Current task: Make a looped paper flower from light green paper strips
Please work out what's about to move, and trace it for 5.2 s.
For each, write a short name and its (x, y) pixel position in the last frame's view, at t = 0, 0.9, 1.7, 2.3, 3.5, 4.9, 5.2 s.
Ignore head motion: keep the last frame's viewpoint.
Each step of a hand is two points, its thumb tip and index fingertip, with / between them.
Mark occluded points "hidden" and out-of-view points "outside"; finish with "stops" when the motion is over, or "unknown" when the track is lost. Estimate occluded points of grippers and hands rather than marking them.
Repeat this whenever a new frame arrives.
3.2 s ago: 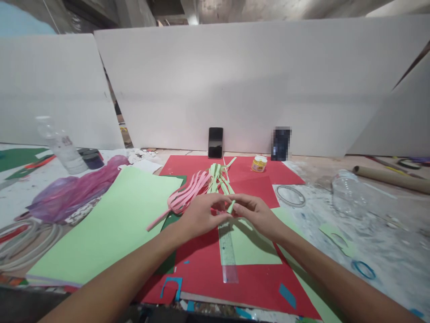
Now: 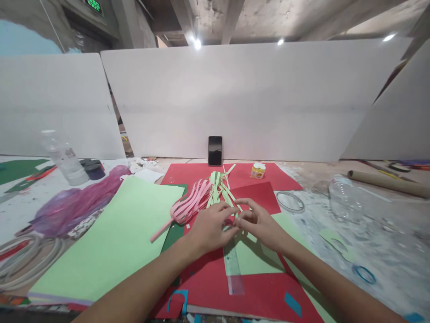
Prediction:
small light green paper roll: (236, 216) (238, 216) (240, 205) (242, 215) (246, 214) (242, 214) (242, 214)
left hand: (237, 227)/(240, 215) (237, 217)/(240, 218) (238, 208)/(240, 209) (241, 218)/(242, 214) stops
right hand: (233, 219)/(233, 206) (241, 218)/(239, 216) (241, 210)/(239, 210) (244, 216)/(241, 217) (246, 215)/(243, 213) (244, 217)/(243, 221) (243, 217)/(243, 221)

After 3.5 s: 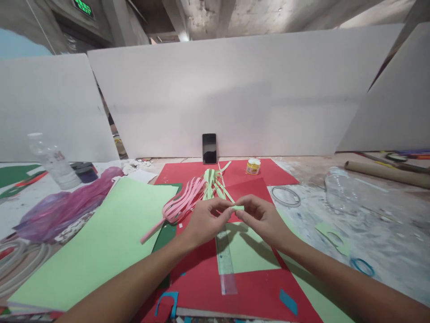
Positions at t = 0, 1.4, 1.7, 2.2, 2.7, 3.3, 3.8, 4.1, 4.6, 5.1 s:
small light green paper roll: (238, 208) (235, 209) (234, 209) (236, 205) (236, 206) (239, 198) (237, 201) (237, 200) (239, 198) (245, 205)
bundle of light green paper strips: (212, 183) (212, 183) (212, 183) (212, 183) (212, 183) (212, 183) (218, 185) (220, 185) (221, 185) (223, 181)
left hand: (233, 209)/(237, 207) (235, 210)/(238, 214) (234, 211)/(235, 218) (234, 208)/(236, 204) (238, 209)/(239, 204) (223, 177)/(224, 174) (214, 176)/(212, 175) (222, 179)/(220, 178) (221, 173)/(222, 173) (222, 172)/(218, 176)
right hand: (237, 210)/(235, 207) (237, 212)/(236, 216) (235, 212)/(236, 216) (237, 205)/(236, 213) (240, 205)/(236, 209) (240, 199)/(240, 207) (237, 201)/(238, 210) (238, 203)/(239, 211) (240, 200)/(239, 208) (248, 207)/(247, 212)

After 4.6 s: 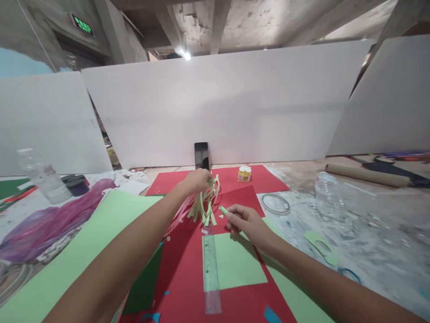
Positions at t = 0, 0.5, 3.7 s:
small light green paper roll: (224, 211) (227, 219) (200, 252)
bundle of light green paper strips: (205, 198) (203, 195) (185, 248)
left hand: (210, 184)/(211, 184) (209, 183)/(205, 187) (213, 232)/(210, 229)
right hand: (224, 212)/(226, 221) (229, 221)/(230, 226) (208, 251)/(212, 261)

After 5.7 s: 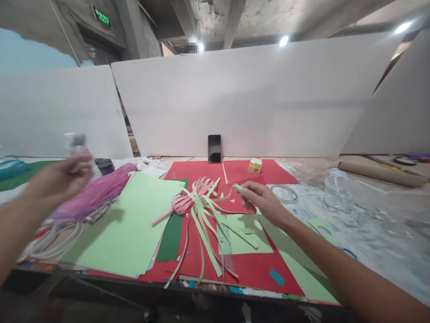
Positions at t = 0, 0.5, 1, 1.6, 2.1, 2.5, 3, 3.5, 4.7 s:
small light green paper roll: (238, 188) (232, 186) (241, 188) (244, 186) (246, 184) (244, 186) (244, 186) (233, 204) (217, 187)
small thread snips: (79, 151) (223, 175) (223, 186) (224, 190) (226, 195) (225, 196) (225, 196) (231, 228) (241, 185)
left hand: (83, 163)/(83, 158) (227, 182)/(221, 186) (220, 186)/(222, 197) (222, 193)/(226, 200) (221, 201)/(222, 196) (218, 201)/(221, 197) (220, 201)/(222, 198) (232, 203)/(234, 201) (217, 187)/(219, 186)
right hand: (241, 190)/(242, 198) (233, 189)/(231, 193) (240, 192)/(243, 191) (245, 188)/(245, 186) (248, 187)/(248, 184) (245, 188)/(246, 187) (246, 188)/(245, 187) (233, 205)/(228, 203) (242, 192)/(239, 192)

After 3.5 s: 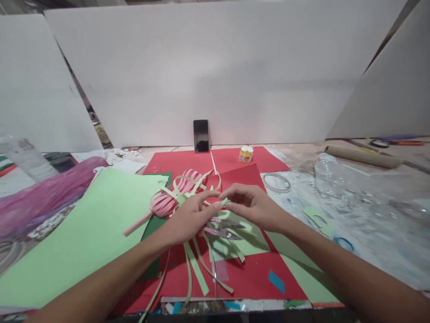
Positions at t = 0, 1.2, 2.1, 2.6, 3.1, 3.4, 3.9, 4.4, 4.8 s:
small light green paper roll: (224, 203) (204, 183) (206, 189) (208, 192) (208, 193) (209, 193) (210, 193) (206, 189) (210, 191)
small thread snips: (223, 233) (234, 179) (227, 194) stops
left hand: (223, 202)/(225, 197) (204, 183)/(206, 181) (206, 189)/(206, 188) (210, 193)/(209, 192) (210, 193)/(210, 191) (211, 194)/(211, 191) (210, 193)/(212, 191) (207, 189)/(210, 188) (207, 190)/(209, 196)
right hand: (224, 205)/(218, 201) (234, 187)/(231, 186) (232, 202)/(229, 192) (232, 202)/(229, 196) (232, 202)/(231, 196) (233, 201)/(232, 196) (233, 200)/(233, 198) (233, 201)/(232, 192) (233, 201)/(232, 193)

